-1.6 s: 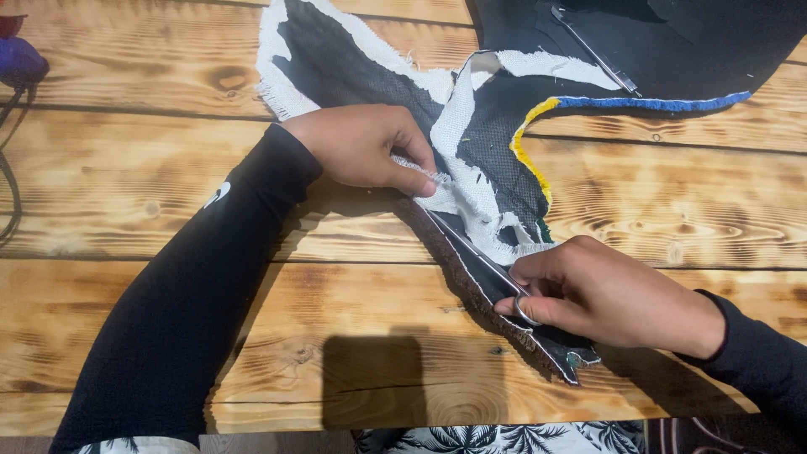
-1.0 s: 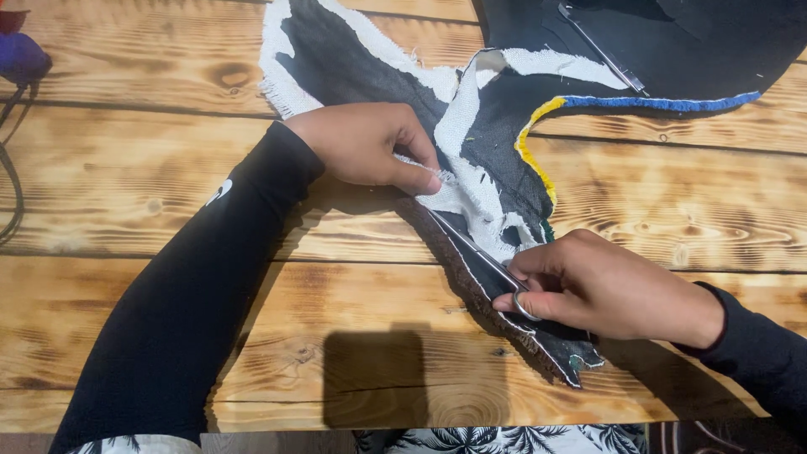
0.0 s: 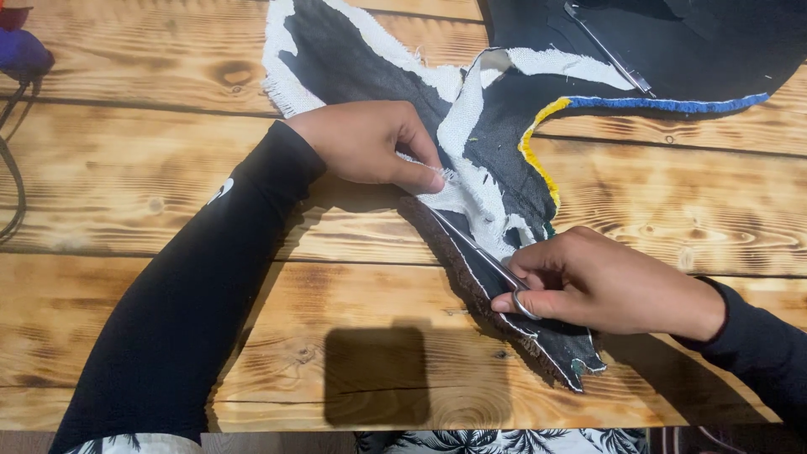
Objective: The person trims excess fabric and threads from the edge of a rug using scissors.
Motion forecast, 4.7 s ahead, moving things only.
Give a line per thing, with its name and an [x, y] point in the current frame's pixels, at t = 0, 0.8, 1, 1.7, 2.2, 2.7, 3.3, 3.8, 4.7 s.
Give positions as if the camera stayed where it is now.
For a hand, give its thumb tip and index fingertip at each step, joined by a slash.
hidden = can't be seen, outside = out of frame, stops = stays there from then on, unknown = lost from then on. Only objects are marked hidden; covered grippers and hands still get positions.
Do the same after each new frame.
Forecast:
right hand: [497, 311]/[559, 294] [507, 312]/[565, 296] [510, 312]/[572, 302] [495, 311]/[553, 295] [507, 309]/[542, 297] [492, 314]/[552, 294] [490, 312]/[549, 294] [504, 307]/[534, 292] [492, 310]/[553, 288]

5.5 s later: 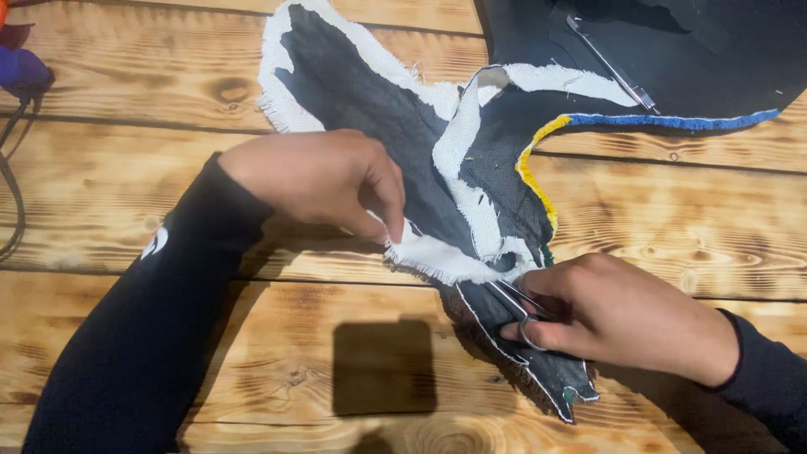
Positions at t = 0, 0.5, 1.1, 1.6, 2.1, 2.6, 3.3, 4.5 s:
metal scissors: [507, 295] [531, 260] [524, 272] [542, 240] [533, 190] [535, 187] [527, 80] [522, 283]
white fabric strip: [479, 240] [497, 210] [497, 214] [492, 201] [472, 187] [456, 180] [468, 160] [486, 170]
left hand: [385, 243]/[395, 240] [408, 241]/[438, 188] [403, 230]/[411, 215] [416, 233]/[426, 194] [406, 190]/[396, 184] [411, 188]/[405, 181] [407, 223]/[403, 184] [449, 202]/[444, 191]
right hand: [510, 340]/[525, 320] [537, 302]/[566, 281] [540, 314]/[550, 290] [558, 283]/[584, 269] [563, 215]/[570, 198] [527, 229]/[532, 227] [527, 121]/[548, 83] [524, 323]/[553, 309]

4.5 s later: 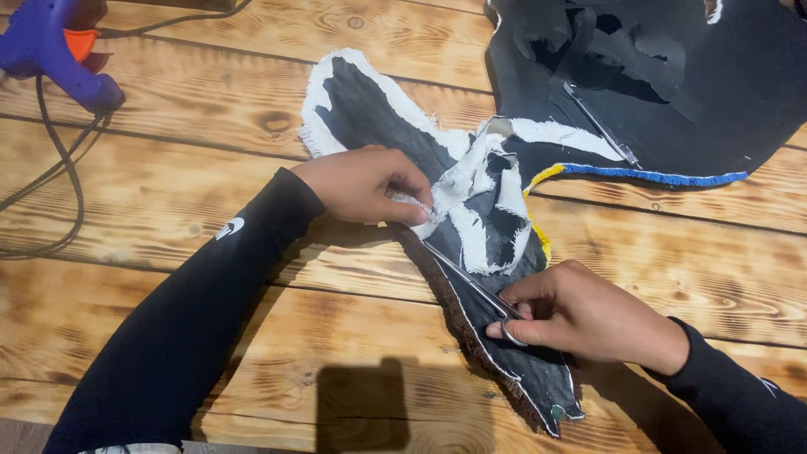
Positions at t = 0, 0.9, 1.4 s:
right hand: [488, 337]/[517, 327] [494, 353]/[502, 335] [488, 346]/[496, 337]

